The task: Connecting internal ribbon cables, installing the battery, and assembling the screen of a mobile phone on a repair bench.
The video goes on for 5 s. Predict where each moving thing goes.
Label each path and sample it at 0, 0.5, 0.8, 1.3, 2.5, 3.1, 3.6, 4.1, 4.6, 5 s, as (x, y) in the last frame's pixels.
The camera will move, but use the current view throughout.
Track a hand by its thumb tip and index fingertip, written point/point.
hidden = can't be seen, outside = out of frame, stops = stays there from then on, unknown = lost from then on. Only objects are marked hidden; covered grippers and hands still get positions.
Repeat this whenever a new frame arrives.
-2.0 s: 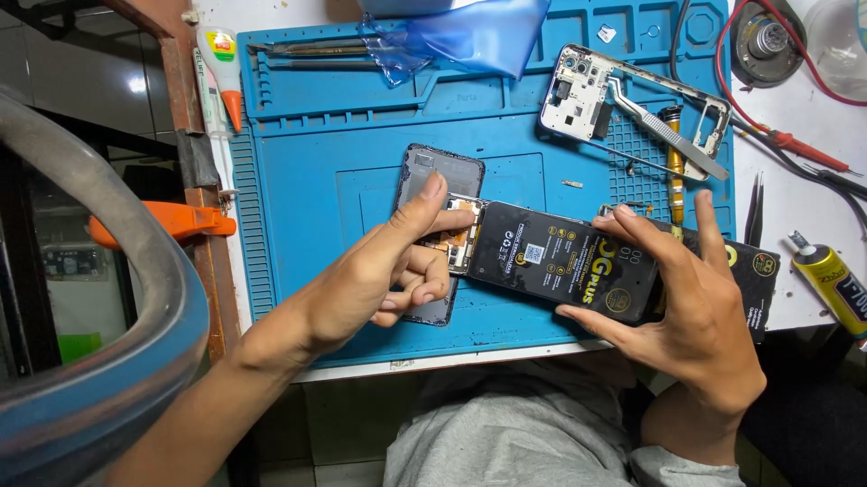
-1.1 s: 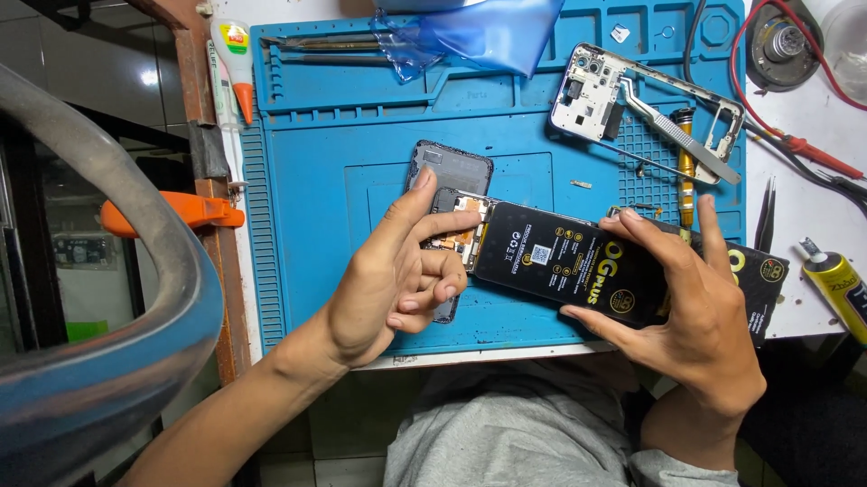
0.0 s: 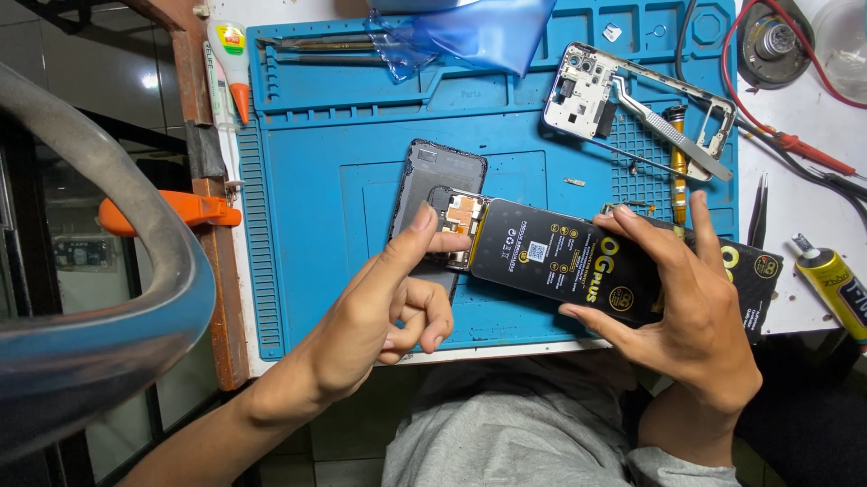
black phone screen panel with orange ribbon cable: (566, 261) (654, 277) (618, 268) (651, 278) (620, 290) (669, 256) (709, 260) (730, 260) (735, 265) (735, 274)
small red pull tab: hidden hidden (634, 366) (639, 370) (611, 376) (642, 351) (642, 342) (621, 313) (620, 284) (629, 282)
left hand: (424, 215)/(480, 243) (556, 258)/(565, 153) (624, 279)/(609, 138) (664, 295)/(657, 232) (629, 271)/(637, 235) (602, 433)/(637, 362) (604, 426)/(651, 339) (643, 311)/(642, 291) (629, 283)/(621, 275) (634, 274)/(616, 276)
right hand: (564, 312)/(626, 212) (737, 338)/(650, 244) (696, 292)/(594, 274) (667, 308)/(630, 253) (614, 335)/(584, 271) (746, 289)/(633, 254) (760, 307)/(658, 265) (678, 302)/(728, 243) (641, 298)/(717, 260) (623, 302)/(736, 283)

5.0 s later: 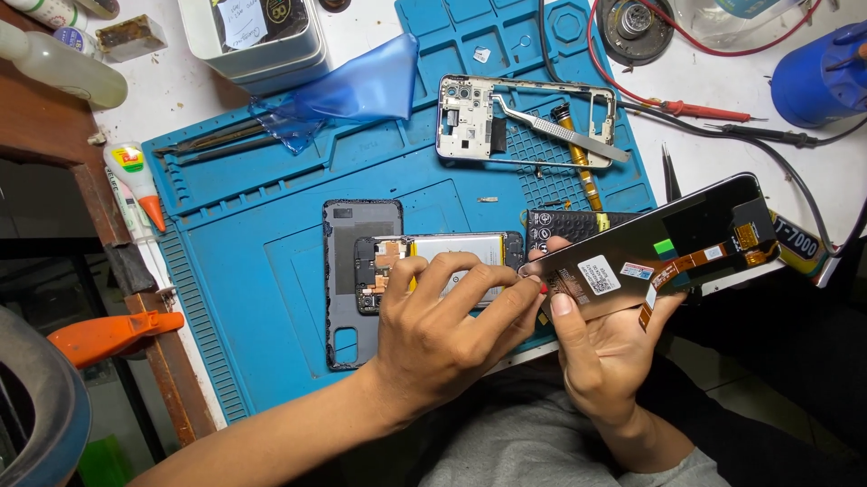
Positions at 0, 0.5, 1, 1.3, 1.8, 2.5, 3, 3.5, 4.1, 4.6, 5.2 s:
black phone screen panel with orange ribbon cable: (649, 249) (647, 256) (658, 266) (674, 251) (636, 243) (557, 267) (550, 273) (548, 275) (616, 262) (615, 250) (626, 242)
small red pull tab: (543, 288) (539, 283) (484, 234) (451, 204) (394, 152) stops
left hand: (538, 282)/(527, 287) (524, 301)/(525, 292) (514, 270)/(499, 287) (420, 172)/(410, 176) (397, 157)/(389, 140) (527, 270)/(528, 259) (529, 266)/(522, 257) (545, 303)/(545, 286) (537, 298)/(532, 283) (518, 279)/(523, 274) (633, 270)/(615, 264)
right hand: (560, 299)/(653, 257) (552, 305)/(666, 268) (558, 306)/(696, 284) (576, 293)/(694, 256) (568, 295)/(662, 234) (558, 303)/(555, 257) (550, 304)/(543, 262) (554, 317)/(545, 265) (648, 277)/(619, 215) (610, 302)/(602, 202) (608, 264)/(618, 234)

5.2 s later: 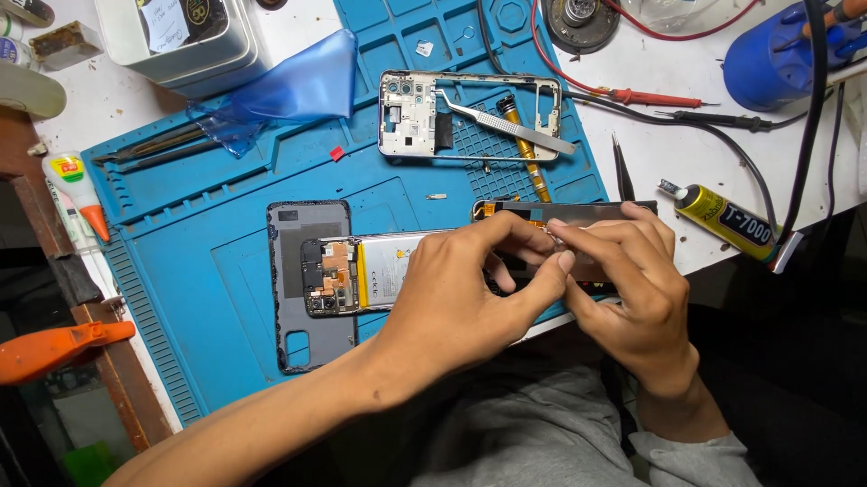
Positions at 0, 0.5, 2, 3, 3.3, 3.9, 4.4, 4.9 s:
left hand: (563, 264)/(551, 259) (512, 240)/(515, 246) (550, 252)/(550, 248) stops
right hand: (553, 258)/(559, 227) (531, 244)/(530, 228) (566, 249)/(570, 237) (568, 248)/(570, 244) (566, 248)/(570, 247) (563, 252)/(573, 250) (568, 247)/(570, 244) (568, 251)/(569, 253)

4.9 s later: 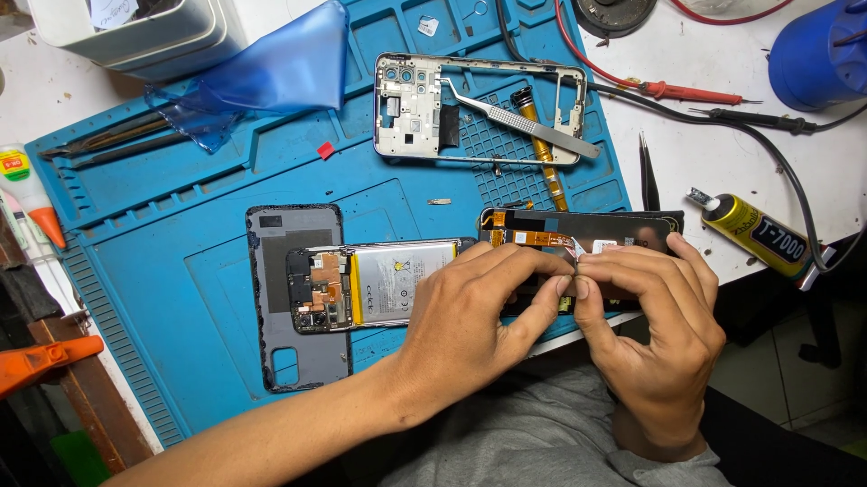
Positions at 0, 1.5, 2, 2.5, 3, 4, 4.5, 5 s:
right hand: (583, 272)/(584, 275) (583, 277)/(596, 275) (584, 274)/(590, 274) (582, 275)/(584, 271) (577, 271)/(591, 274) (583, 280)/(596, 273) (587, 273)/(598, 268) (659, 269)/(638, 265)

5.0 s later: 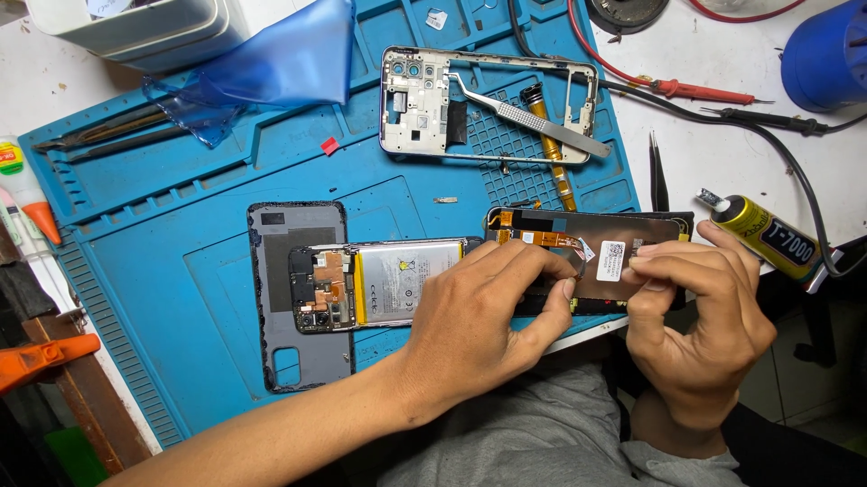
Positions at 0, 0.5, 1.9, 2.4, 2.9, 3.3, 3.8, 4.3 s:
left hand: (565, 285)/(561, 283) (567, 285)/(564, 284) (561, 269)/(561, 255) (561, 266)/(559, 257) (573, 281)/(573, 266) stops
right hand: (668, 271)/(647, 267) (675, 239)/(683, 241) (580, 228)/(567, 203) (580, 263)/(592, 251) (585, 270)/(595, 268) (584, 271)/(594, 269) (585, 270)/(601, 265) (591, 276)/(598, 271)

